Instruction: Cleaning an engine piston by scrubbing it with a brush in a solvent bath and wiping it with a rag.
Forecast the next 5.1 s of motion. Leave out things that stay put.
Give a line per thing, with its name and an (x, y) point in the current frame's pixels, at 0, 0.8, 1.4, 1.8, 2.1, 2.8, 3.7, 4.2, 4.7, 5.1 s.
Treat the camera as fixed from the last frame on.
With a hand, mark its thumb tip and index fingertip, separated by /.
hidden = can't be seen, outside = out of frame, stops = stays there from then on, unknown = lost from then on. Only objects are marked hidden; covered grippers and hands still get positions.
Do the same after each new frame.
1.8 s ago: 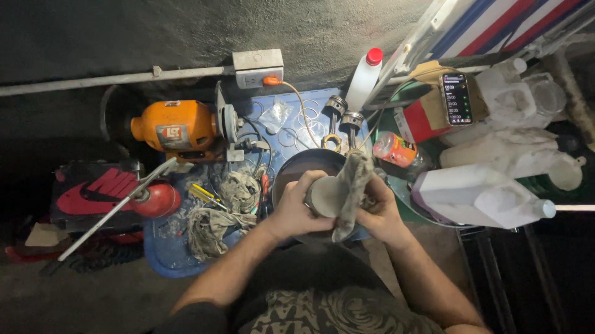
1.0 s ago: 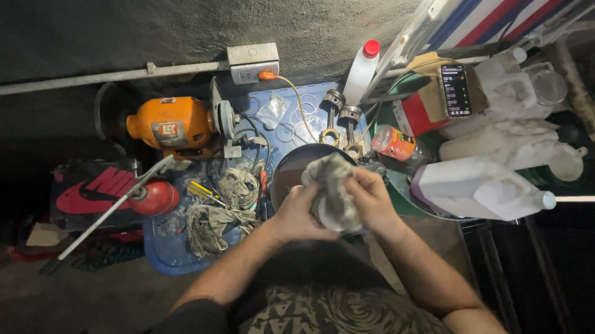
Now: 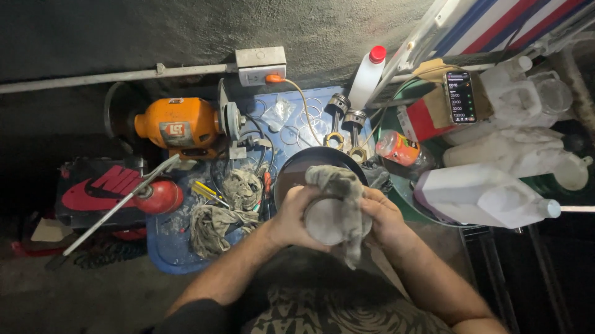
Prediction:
metal piston with connecting rod: (327, 221) (325, 199) (327, 194) (328, 192) (328, 193) (326, 188) (322, 177) (320, 178) (324, 182) (330, 184)
stained grey-beige rag: (344, 199) (345, 187) (351, 179) (351, 179) (349, 181) (334, 176) (349, 179) (334, 174) (332, 171) (355, 185)
left hand: (338, 250)/(330, 198) (341, 224)/(328, 180) (337, 207)/(327, 174) (337, 208)/(327, 172) (338, 211)/(327, 173) (339, 202)/(320, 171) (323, 199)/(314, 162) (317, 197)/(314, 162) (314, 190)/(319, 174) (320, 192)/(322, 167)
right hand: (364, 205)/(345, 202) (361, 187)/(341, 188) (374, 165)/(344, 169) (374, 163)/(344, 164) (372, 167)/(342, 169) (318, 204)/(327, 168) (358, 198)/(344, 173) (339, 190)/(329, 171) (332, 168)/(331, 160) (347, 159)/(344, 155)

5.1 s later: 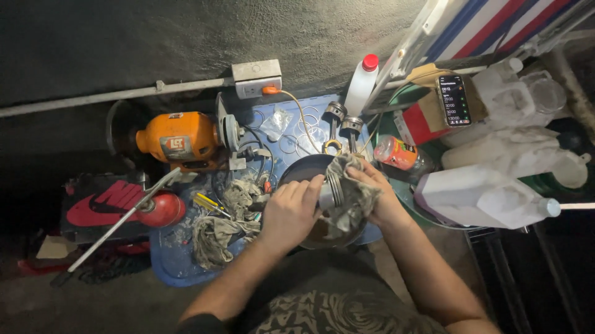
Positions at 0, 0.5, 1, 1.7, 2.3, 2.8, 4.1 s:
metal piston with connecting rod: (328, 193) (326, 191) (317, 208) (324, 202) (325, 196) (325, 194) (314, 186)
stained grey-beige rag: (353, 193) (354, 191) (331, 204) (337, 192) (337, 183) (347, 183) (334, 178)
left hand: (319, 202)/(319, 177) (316, 206)/(320, 174) (328, 232)/(326, 201) (321, 218)/(315, 208) (323, 207)/(316, 208) (328, 194)/(329, 215) (290, 167)/(320, 199)
right hand: (344, 168)/(341, 164) (366, 173)/(346, 173) (329, 236)/(327, 205) (333, 203)/(332, 187) (333, 193)/(335, 176) (348, 197)/(344, 178) (315, 181)/(314, 175)

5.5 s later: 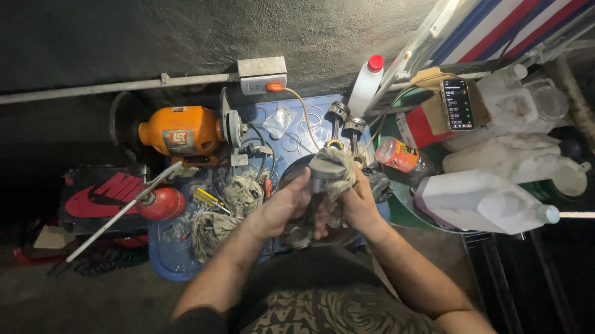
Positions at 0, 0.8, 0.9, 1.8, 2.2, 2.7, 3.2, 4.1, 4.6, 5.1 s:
metal piston with connecting rod: (323, 184) (329, 187) (331, 184) (324, 188) (334, 187) (344, 178) (341, 176) (322, 180) (323, 183) (332, 208)
stained grey-beige rag: (340, 174) (345, 177) (349, 175) (343, 180) (345, 177) (346, 179) (349, 178) (349, 186) (348, 182) (342, 192)
left hand: (308, 160)/(337, 211) (306, 169)/(335, 202) (320, 165)/(341, 196) (296, 147)/(334, 215) (313, 184)/(340, 203) (339, 216)/(341, 208) (335, 203)/(334, 212) (317, 202)/(320, 210) (322, 203)/(326, 213) (320, 222)/(325, 233)
right hand: (332, 180)/(326, 160) (337, 182)/(333, 174) (332, 182)/(330, 172) (321, 191)/(318, 188) (349, 178)/(336, 185) (354, 173)/(343, 186) (347, 170)/(339, 183) (336, 177)/(317, 172) (342, 173)/(326, 165) (350, 167)/(333, 158)

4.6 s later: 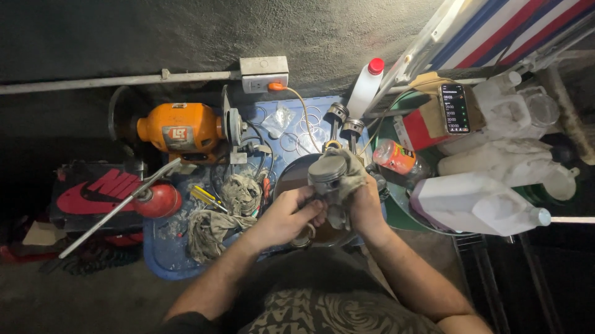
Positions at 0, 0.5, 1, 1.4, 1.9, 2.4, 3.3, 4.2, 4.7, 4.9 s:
metal piston with connecting rod: (324, 183) (331, 207) (342, 194) (342, 193) (341, 196) (359, 185) (368, 179) (371, 176) stops
stained grey-beige rag: (348, 182) (342, 192) (346, 190) (344, 189) (345, 191) (353, 184) (362, 173) (366, 170) stops
red-handled long screwdriver: (266, 190) (266, 190) (266, 190) (264, 190) (278, 163) (386, 140) (392, 138) (359, 159) (355, 158) (348, 159)
left hand: (322, 203)/(325, 213) (320, 222)/(324, 232) (269, 198)/(262, 202) (262, 200)/(259, 203) (251, 183)/(251, 173) (301, 224)/(309, 204) (313, 215)/(324, 199) (321, 222)/(332, 201) (324, 217)/(332, 200) (323, 216)/(332, 200)
right hand: (342, 174)/(326, 165) (350, 167)/(333, 158) (354, 170)/(338, 162) (356, 168)/(338, 161) (365, 167)/(346, 159) (380, 162)/(359, 155) (396, 154)/(368, 148) (388, 159)/(373, 156) (401, 155)/(378, 151) (399, 157)/(375, 152)

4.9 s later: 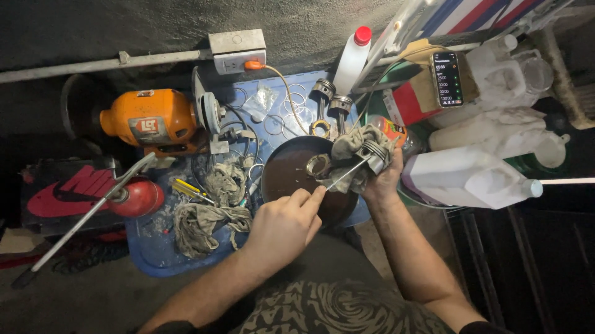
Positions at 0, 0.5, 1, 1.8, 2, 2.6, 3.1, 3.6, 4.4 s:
metal piston with connecting rod: (364, 158) (363, 160) (369, 160) (362, 158) (363, 158) (370, 155) (368, 159) (369, 161) (378, 159)
left hand: (313, 209)/(321, 191) (315, 221)/(324, 193) (309, 214)/(330, 188) (313, 221)/(323, 191) (307, 219)/(328, 193) (302, 197)/(320, 180) (307, 224)/(318, 194) (316, 233)/(323, 197) (297, 196)/(322, 177)
right hand: (391, 139)/(365, 134) (392, 142)/(363, 131) (394, 146)/(371, 129) (392, 143)/(367, 123) (395, 144)/(369, 123) (403, 145)/(375, 122) (403, 147)/(373, 122) (407, 153)/(373, 124) (417, 153)/(382, 121)

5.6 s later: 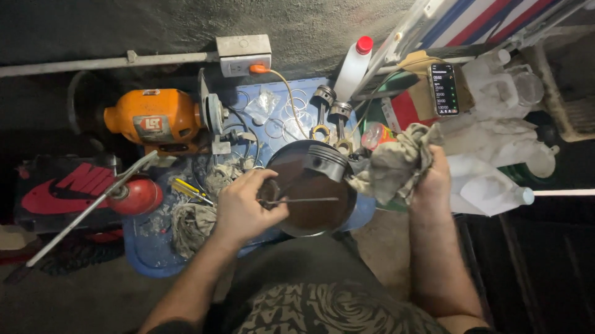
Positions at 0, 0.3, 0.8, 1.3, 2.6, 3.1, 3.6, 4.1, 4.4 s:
metal piston with connecting rod: (314, 169) (311, 172) (325, 179) (324, 179) (334, 184) stops
stained grey-beige rag: (398, 164) (382, 168) (370, 172) stops
red-handled long screwdriver: (292, 200) (285, 201) (315, 204) (323, 216) (295, 184) (297, 179) (302, 185) stops
left hand: (286, 202)/(275, 176) (281, 205)/(273, 183) (295, 202)/(285, 178) (315, 226)/(296, 200) (279, 200)/(284, 190) (273, 187)/(288, 178) (284, 198)/(295, 184) (290, 195)/(293, 190) (284, 198)/(290, 194)
right hand: (426, 141)/(413, 139) (372, 150)/(377, 151) (360, 161)/(321, 150) (344, 150)/(326, 149) (343, 164)/(336, 183) (346, 156)/(335, 178) (344, 165)/(337, 185) (351, 162)/(342, 183) (349, 161)/(333, 180)

